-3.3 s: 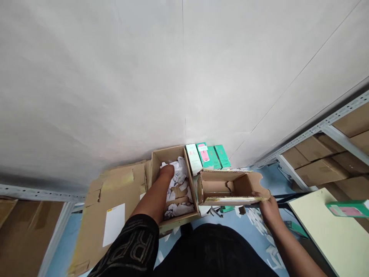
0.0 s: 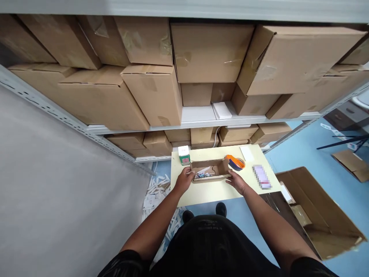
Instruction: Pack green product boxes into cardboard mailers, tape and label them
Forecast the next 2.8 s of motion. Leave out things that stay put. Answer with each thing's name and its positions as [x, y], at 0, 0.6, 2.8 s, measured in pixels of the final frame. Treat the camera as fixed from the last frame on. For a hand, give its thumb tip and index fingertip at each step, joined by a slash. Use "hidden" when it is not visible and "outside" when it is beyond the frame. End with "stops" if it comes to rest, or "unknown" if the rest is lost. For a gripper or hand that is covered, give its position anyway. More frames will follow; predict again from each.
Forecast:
small brown cardboard mailer box: [210, 170] [210, 168] [213, 183]
green and white product box: [184, 155] [180, 153] [207, 182]
left hand: [193, 172]/[192, 168] [184, 150]/[176, 147] [205, 199]/[201, 198]
right hand: [228, 171]/[226, 172] [244, 179]/[242, 181] [225, 172]/[227, 175]

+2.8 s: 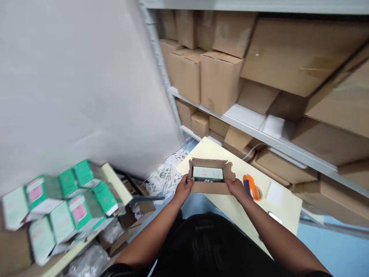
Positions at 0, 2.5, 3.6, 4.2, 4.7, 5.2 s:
small brown cardboard mailer box: [210, 176] [45, 226] [48, 237] [114, 210] [188, 186] [208, 169]
green and white product box: [208, 174] [54, 216] [62, 218] [122, 197] [190, 179] [211, 168]
crumpled white packing paper: hidden outside outside [107, 207] [181, 182] [204, 165]
left hand: [193, 178]/[193, 176] outside outside [73, 221]/[78, 203] [165, 182]/[168, 170] [194, 160]/[197, 153]
right hand: [226, 178]/[227, 183] [44, 214]/[58, 218] [46, 230]/[58, 237] [134, 210]/[139, 213] [206, 195]/[206, 194] [220, 180]/[220, 183]

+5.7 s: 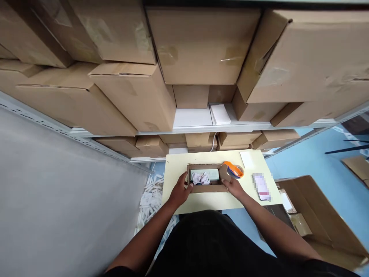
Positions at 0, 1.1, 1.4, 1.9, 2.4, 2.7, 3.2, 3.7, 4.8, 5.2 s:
orange and blue tape dispenser: [234, 169] [234, 169] [234, 169] [234, 169] [234, 169] [234, 169] [231, 170] [233, 169] [207, 176] [207, 175]
left hand: [191, 184]/[188, 172] [187, 172]/[190, 174] [192, 167]/[190, 170] [190, 175]/[191, 172] [190, 177]/[190, 170] [196, 181]/[199, 177] [198, 183]/[201, 176] [200, 181]/[205, 179] [179, 177]/[181, 177] [187, 178]/[189, 178]
right hand: [223, 180]/[222, 180] [218, 182]/[218, 178] [218, 181]/[218, 178] [217, 177]/[223, 174] [217, 178]/[220, 172] [216, 178]/[219, 172] [233, 176]/[232, 173] [233, 166]/[234, 174] [207, 174]/[216, 177] [206, 173]/[215, 177]

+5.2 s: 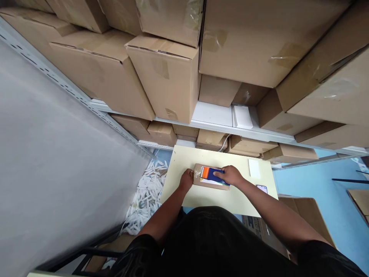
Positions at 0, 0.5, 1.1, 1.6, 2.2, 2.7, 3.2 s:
orange and blue tape dispenser: [213, 175] [214, 175] [256, 183] [243, 182] [243, 187] stops
left hand: [192, 172]/[193, 172] [205, 188]/[203, 168] [205, 186]/[202, 167] unknown
right hand: [213, 173]/[221, 179] [212, 172]/[220, 178] [252, 179]/[261, 188] [239, 178]/[247, 183] [244, 184]/[246, 193] [231, 193]/[232, 181] [222, 176]/[224, 178]

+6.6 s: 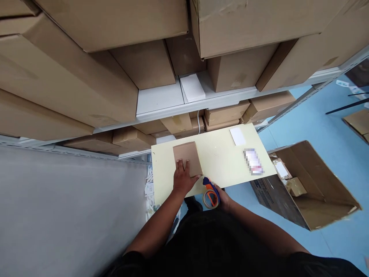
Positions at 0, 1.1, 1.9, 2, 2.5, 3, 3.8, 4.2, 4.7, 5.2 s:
small brown cardboard mailer box: [187, 160] [191, 168] [189, 163] [190, 165] [188, 162] [186, 161] stops
orange and blue tape dispenser: [211, 194] [212, 163] [215, 187] [216, 175] [214, 167] [214, 167] [211, 196] [217, 201] [205, 187] [207, 196]
left hand: [199, 175]/[188, 161] [195, 190]/[192, 170] [201, 181]/[190, 164] [199, 184]/[192, 165] [194, 175]/[190, 160] [195, 183]/[189, 163] [196, 176]/[189, 158] [198, 175]/[189, 158] [195, 171]/[190, 158] [196, 171]/[190, 159]
right hand: [214, 184]/[207, 190] [214, 156]/[210, 161] [218, 176]/[211, 181] [219, 167]/[213, 172] [218, 161]/[214, 167] [216, 160]/[212, 166] [214, 185]/[209, 191] [220, 191]/[216, 201] [201, 177]/[202, 187] [203, 184]/[206, 190]

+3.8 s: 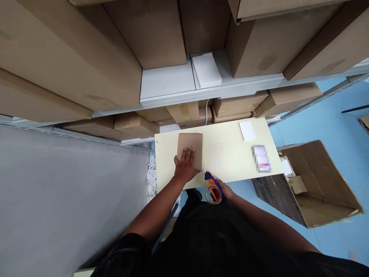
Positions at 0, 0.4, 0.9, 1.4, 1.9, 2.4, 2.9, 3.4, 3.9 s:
small brown cardboard mailer box: [190, 152] [191, 151] [190, 152] [191, 151] [190, 152] [190, 154] [189, 154] [195, 159] [201, 162]
orange and blue tape dispenser: [213, 189] [220, 194] [208, 180] [211, 189] [227, 156] [160, 83] [164, 78] stops
left hand: [200, 169]/[194, 150] [202, 168]/[193, 150] [199, 164]/[195, 150] [200, 164]/[194, 151] [200, 165]/[194, 151] [201, 167]/[195, 152] [191, 154]/[192, 152] [181, 158]/[179, 156] unknown
right hand: [217, 179]/[212, 184] [223, 185]/[218, 194] [205, 170]/[205, 179] [207, 178]/[209, 184] [232, 147]/[227, 156] [155, 84]/[175, 88] [200, 137]/[202, 142] [210, 151]/[210, 158] [217, 147]/[215, 156]

